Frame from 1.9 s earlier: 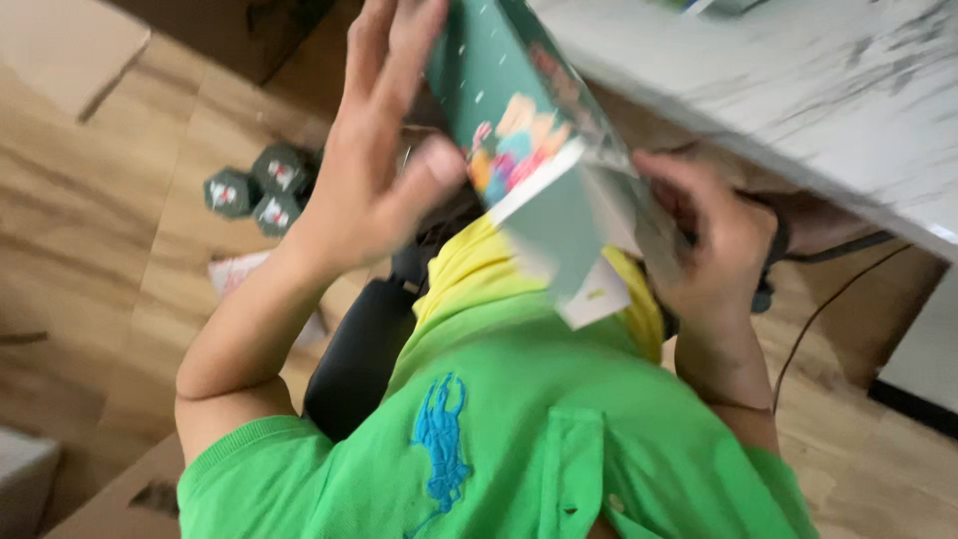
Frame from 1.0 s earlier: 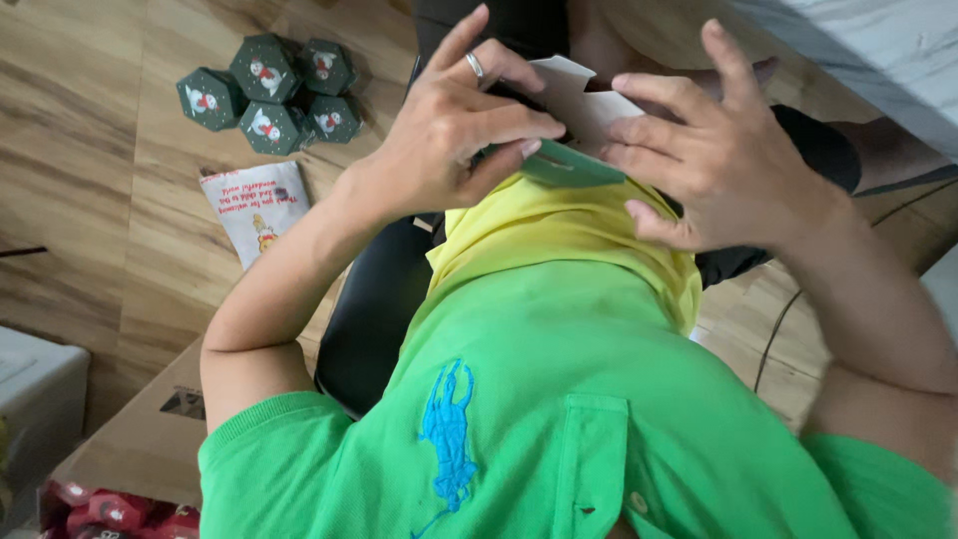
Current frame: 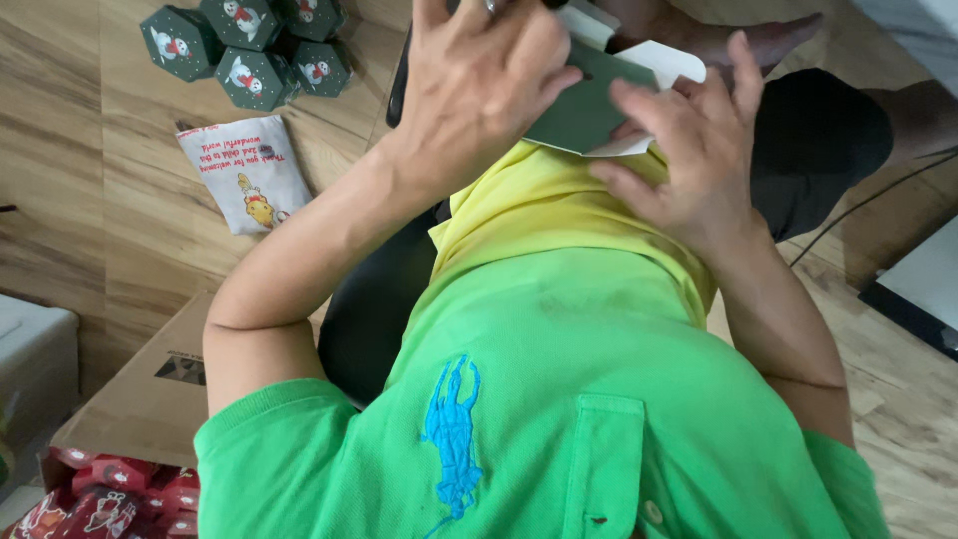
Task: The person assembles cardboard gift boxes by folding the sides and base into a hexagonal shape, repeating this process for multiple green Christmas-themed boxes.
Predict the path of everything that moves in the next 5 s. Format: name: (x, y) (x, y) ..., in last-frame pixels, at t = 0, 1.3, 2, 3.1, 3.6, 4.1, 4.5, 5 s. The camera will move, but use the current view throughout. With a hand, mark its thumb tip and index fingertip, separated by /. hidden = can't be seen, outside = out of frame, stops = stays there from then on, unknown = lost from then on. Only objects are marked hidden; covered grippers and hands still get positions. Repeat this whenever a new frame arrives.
green hexagonal Christmas gift box: (599, 90) (598, 62) (595, 63) (586, 65) (580, 69) (580, 69) (591, 63) (577, 77)
right hand: (590, 167)/(619, 87) (598, 132)/(600, 131) (604, 103)/(613, 88) (626, 76)/(626, 73) (663, 31)/(659, 25) (609, 70)/(614, 85) (727, 84)/(702, 38) (615, 77)/(626, 70)

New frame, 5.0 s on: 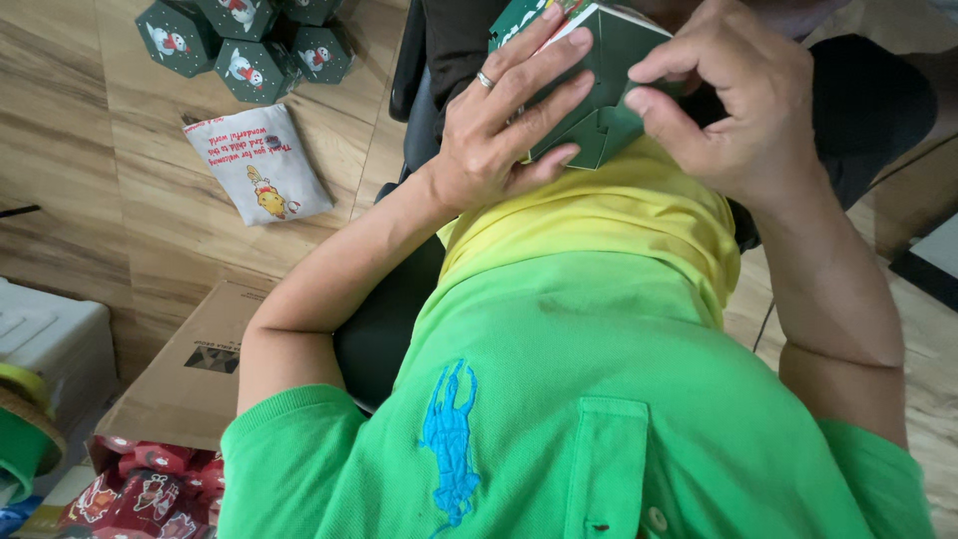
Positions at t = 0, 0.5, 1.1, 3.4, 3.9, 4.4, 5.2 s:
green hexagonal Christmas gift box: (587, 82) (592, 81) (605, 83) (654, 44) (612, 29) outside (623, 14)
left hand: (573, 152)/(590, 77) (587, 161)/(601, 80) (602, 168)/(607, 84) (645, 151)/(637, 22) (624, 120)/(607, 8) (665, 107)/(633, 0) (658, 98)/(641, 19)
right hand: (629, 78)/(641, 71) (626, 99)/(622, 89) (651, 89)/(643, 85) unknown

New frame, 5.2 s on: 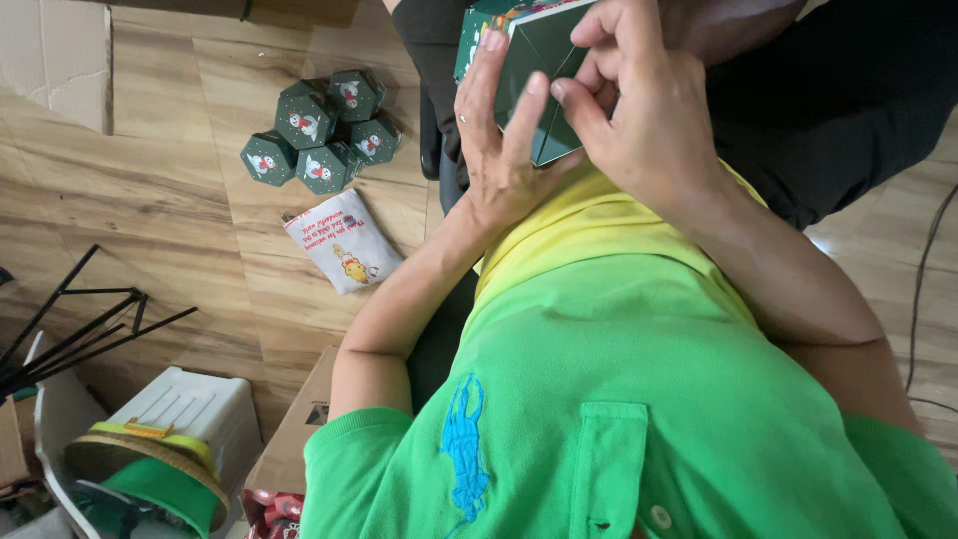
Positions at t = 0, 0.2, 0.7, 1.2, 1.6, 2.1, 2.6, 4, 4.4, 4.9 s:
green hexagonal Christmas gift box: (531, 78) (531, 79) (605, 90) (876, 128) (879, 50) (757, 111) (753, 147) (739, 127) (763, 106) (742, 112)
left hand: (592, 130)/(536, 82) (591, 148)/(559, 74) (628, 202)/(611, 132) (748, 350)/(820, 214) (806, 214)/outside (682, 228)/(666, 20) (693, 242)/(690, 51) (731, 143)/(749, 105) (729, 139)/(723, 43) (716, 120)/(740, 69)
right hand: (559, 85)/(589, 40) (564, 79)/(600, 47) (675, 123)/(688, 26) (943, 198)/outside (814, 172)/outside (863, 165)/(824, 187) (766, 190)/(777, 167) (782, 133)/(767, 131) (796, 137)/(903, 27) (801, 136)/(789, 85)

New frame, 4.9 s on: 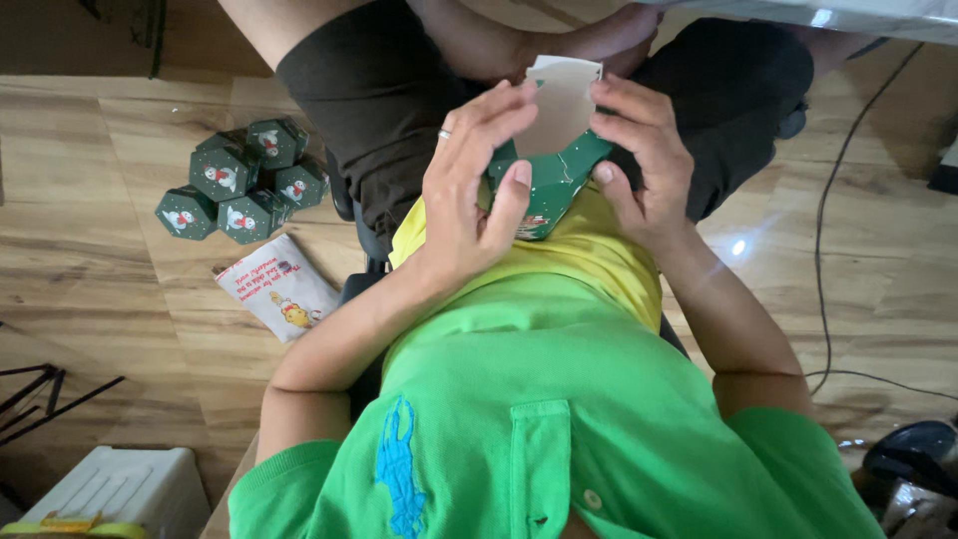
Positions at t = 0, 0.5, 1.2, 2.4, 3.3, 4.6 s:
green hexagonal Christmas gift box: (551, 150) (574, 152) (580, 190) (582, 209) (567, 228) (428, 141)
left hand: (522, 160)/(537, 116) (544, 192)/(565, 141) (558, 262)/(588, 212) (595, 206)/(624, 113) (552, 215)/(609, 149) (395, 110)/(423, 53)
right hand: (603, 165)/(592, 123) (632, 117)/(601, 50) (697, 192)/(689, 117) (594, 152)/(619, 174) (603, 207)/(588, 205) outside

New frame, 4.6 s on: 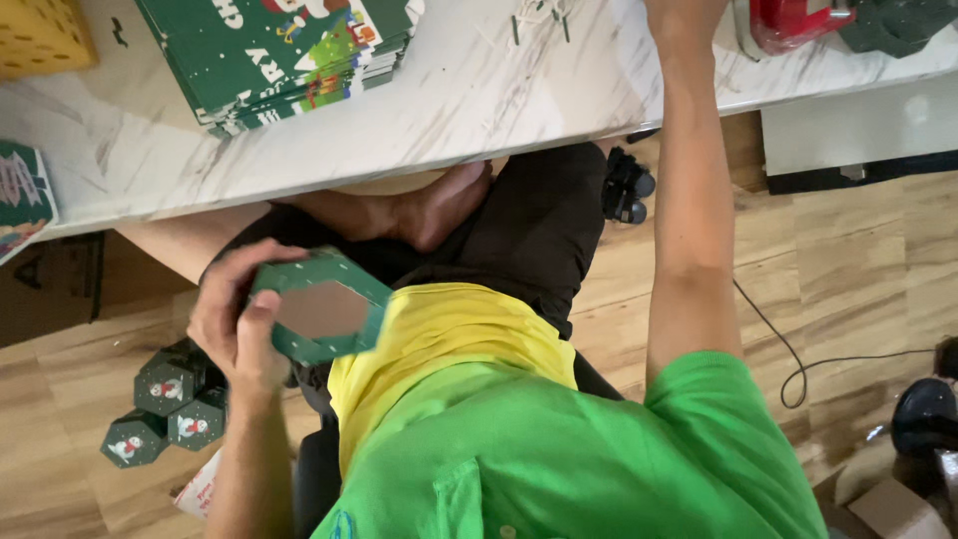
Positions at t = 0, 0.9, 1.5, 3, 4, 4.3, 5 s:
green hexagonal Christmas gift box: (317, 307) (294, 323) stops
dark green hexagonal box lid: hidden (387, 261) (387, 261) (386, 269) (377, 283) (391, 284) (406, 269)
left hand: (278, 296)/(291, 255) (349, 260)/(353, 217) (351, 288)/(352, 218) (352, 282)/(376, 257) (349, 275)/(352, 287) (368, 275)/(369, 276) (407, 299)/(393, 305)
right hand: (666, 5)/outside (420, 295)/(415, 309) (404, 308)/(416, 304) (397, 241)/(409, 230) (408, 296)/(406, 272) (420, 302)/(423, 266) (430, 309)/(426, 277)

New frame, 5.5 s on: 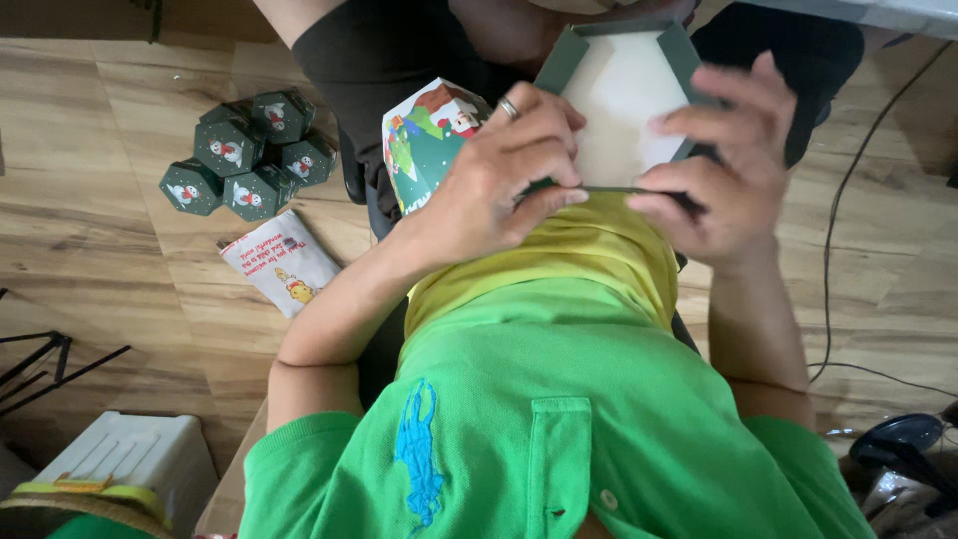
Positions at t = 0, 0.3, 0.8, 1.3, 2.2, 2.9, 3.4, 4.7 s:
green hexagonal Christmas gift box: (446, 157) (446, 157) (446, 157) (446, 157) (396, 147) (328, 153) (400, 119) (368, 141)
dark green hexagonal box lid: (621, 108) (652, 174) (604, 181) (604, 153) (483, 162) (430, 139) (451, 101) (435, 125)
left hand: (594, 192)/(565, 190) (617, 221)/(585, 221) (593, 146)/(618, 91) (577, 94)/(630, 62) (370, 141)/(437, 79) (391, 165)/(399, 77) (510, 141)/(435, 68) (423, 110)/(428, 40)
right hand: (649, 200)/(649, 177) (624, 104)/(584, 78) (625, 107)/(639, 126) (687, 127)/(644, 72) (449, 239)/(498, 69) (418, 211)/(431, 65) (426, 163)/(424, 23) (425, 121)/(407, 31)

